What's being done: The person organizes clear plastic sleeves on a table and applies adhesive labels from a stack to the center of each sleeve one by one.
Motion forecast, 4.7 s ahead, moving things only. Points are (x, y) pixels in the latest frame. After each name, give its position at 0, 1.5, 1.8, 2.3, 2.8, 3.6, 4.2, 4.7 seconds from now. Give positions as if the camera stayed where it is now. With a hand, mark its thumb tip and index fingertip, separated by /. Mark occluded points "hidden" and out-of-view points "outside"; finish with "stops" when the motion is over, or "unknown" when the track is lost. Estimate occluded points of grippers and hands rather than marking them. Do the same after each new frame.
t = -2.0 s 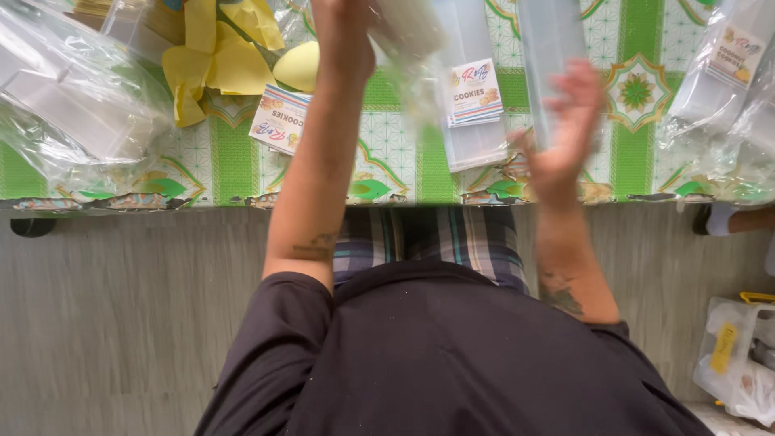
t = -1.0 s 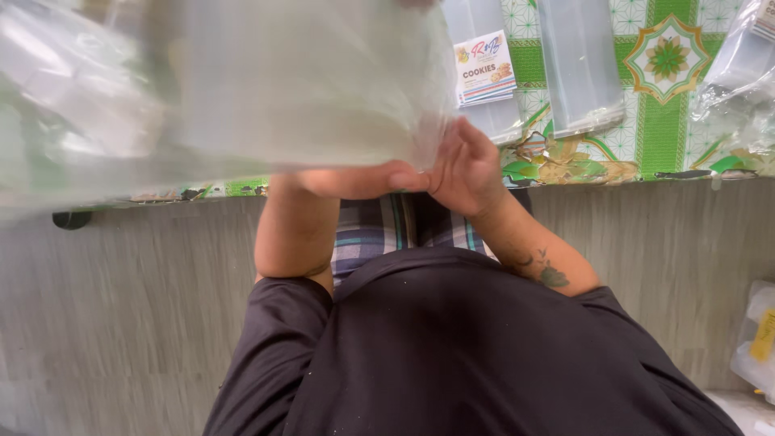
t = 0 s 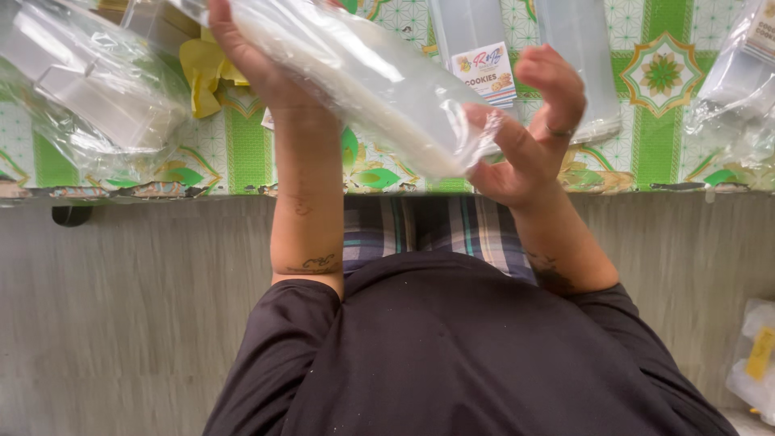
clear plastic pack of sleeves: (357, 75) (318, 76) (321, 85) (225, 188) (286, 104) (357, 90) (149, 52) outside
left hand: (254, 18)/outside (257, 53)/(325, 9) (274, 77)/(308, 10) (222, 210)/(242, 117) (144, 96)/(212, 37) (255, 59)/outside (47, 94)/outside outside
right hand: (448, 137)/(470, 108) (484, 92)/(487, 95) (524, 74)/(521, 78) (634, 30)/(641, 4) (475, 141)/(465, 142) (421, 122)/(464, 61) (338, 116)/(293, 81) (222, 175)/(159, 159)

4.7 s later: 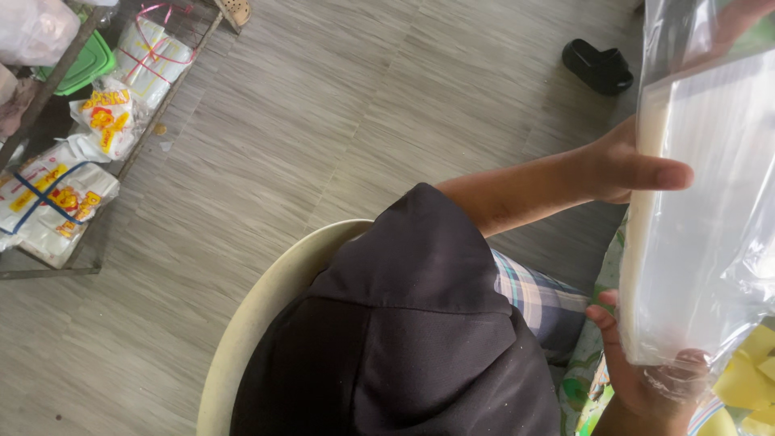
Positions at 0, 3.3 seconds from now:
right hand: (701, 350)/(668, 297) (723, 378)/(741, 338)

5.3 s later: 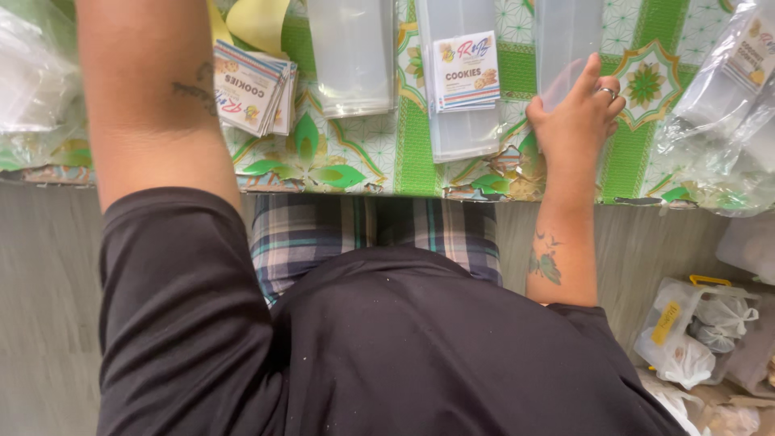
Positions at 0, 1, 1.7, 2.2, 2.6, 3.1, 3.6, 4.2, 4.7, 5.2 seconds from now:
thick stack of clear sleeves: (351, 42) (357, 43) (366, 14) (344, 58) (388, 49) (386, 42) (386, 42) (386, 42) (386, 42) (383, 11)
stack of labeled cookie sleeves: (463, 70) (463, 70) (463, 70) (463, 70) (478, 68) (491, 69) (515, 62) (502, 39) stops
thin stack of clear sleeves: (568, 48) (585, 59) (585, 59) (585, 59) (585, 59) (585, 59) (599, 65) (625, 55) (617, 39) (617, 39)
yellow backing papers: (248, 22) (248, 22) (209, 8) (177, 3) stops
left hand: (332, 47)/outside (302, 95)/(279, 54) (197, 35)/outside (303, 75)/(266, 17) (401, 34)/outside (472, 81)/(440, 43) (495, 106)/(464, 49) (502, 153)/(483, 78) (479, 150)/(469, 73) outside
right hand: (538, 103)/(600, 56) (372, 86)/(380, 18) (265, 18)/(258, 12) (338, 13)/outside (509, 89)/(543, 40) (503, 94)/(530, 61) (556, 86)/(656, 43) (595, 88)/(663, 55) (619, 77)/(692, 42) (375, 16)/outside

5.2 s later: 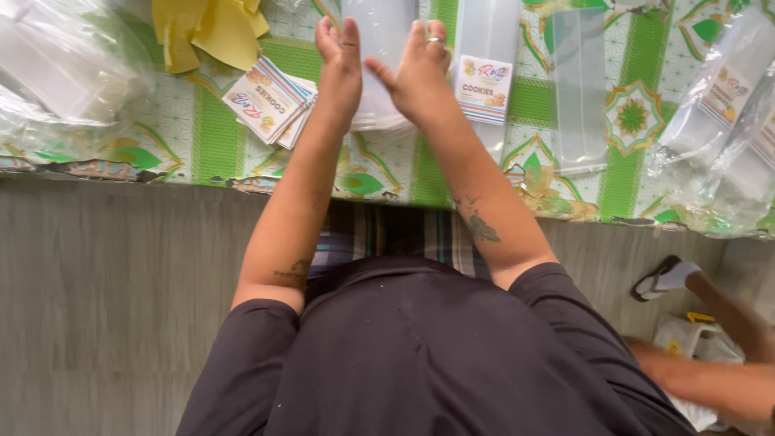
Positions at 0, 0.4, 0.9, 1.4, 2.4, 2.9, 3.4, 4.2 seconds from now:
thick stack of clear sleeves: (380, 51) (383, 50) (371, 36) (347, 23) hidden hidden outside outside
stack of cookie labels: (270, 103) (270, 103) (270, 103) (270, 103) (270, 103) (270, 103) (298, 76) (294, 95)
left hand: (341, 21)/(320, 12) outside (362, 15)/outside (408, 82)/outside outside (209, 32)/(213, 3) (310, 120)/(240, 56) (295, 143)/(265, 75)
right hand: (373, 55)/(426, 14) (388, 10)/(418, 1) (367, 27)/outside (341, 83)/(348, 42) unknown

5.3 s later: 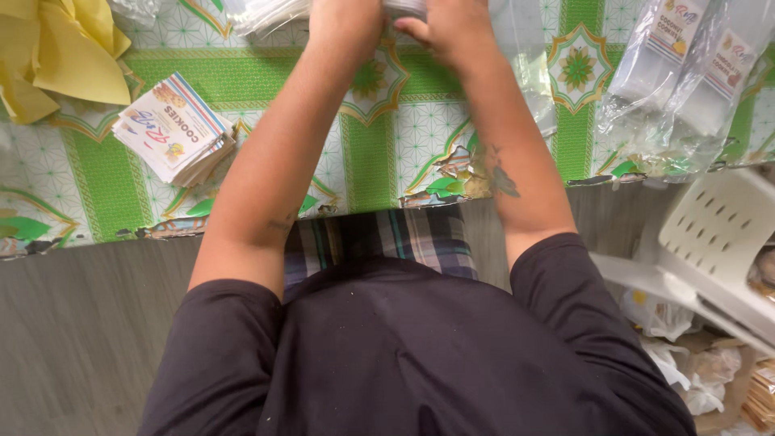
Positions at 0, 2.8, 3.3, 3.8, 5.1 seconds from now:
stack of labeled cookie sleeves: (406, 7) outside outside (394, 9) (295, 90)
thin stack of clear sleeves: (527, 61) (349, 107) (314, 107) stops
stack of cookie labels: (176, 130) (176, 130) (176, 130) (176, 130) (130, 156)
right hand: (410, 19)/outside (374, 112)/(379, 60) unknown

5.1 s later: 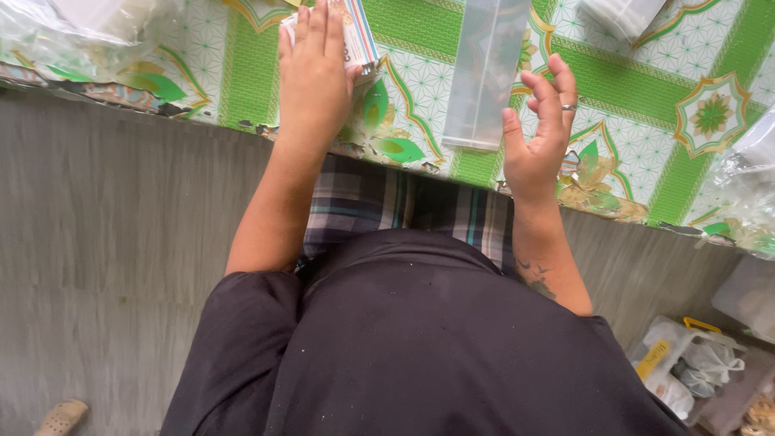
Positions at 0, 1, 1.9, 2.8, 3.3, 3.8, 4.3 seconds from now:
stack of cookie labels: (339, 39) (297, 52) stops
single cookie label: hidden (361, 78) (391, 78) (405, 106) (406, 110) (410, 100) (444, 30)
left hand: (363, 70)/(337, 9) (341, 33)/(369, 5) (400, 78)/(385, 40) (400, 104)/(408, 93) (403, 110)/(410, 97) (401, 103)/(409, 93) (429, 88)/(421, 84)
right hand: (505, 113)/(522, 81) (410, 74)/(403, 19) (452, 68)/(440, 56) (444, 112)/(441, 103) (438, 108)/(437, 106) (440, 104)/(437, 102) (439, 90)/(441, 94)

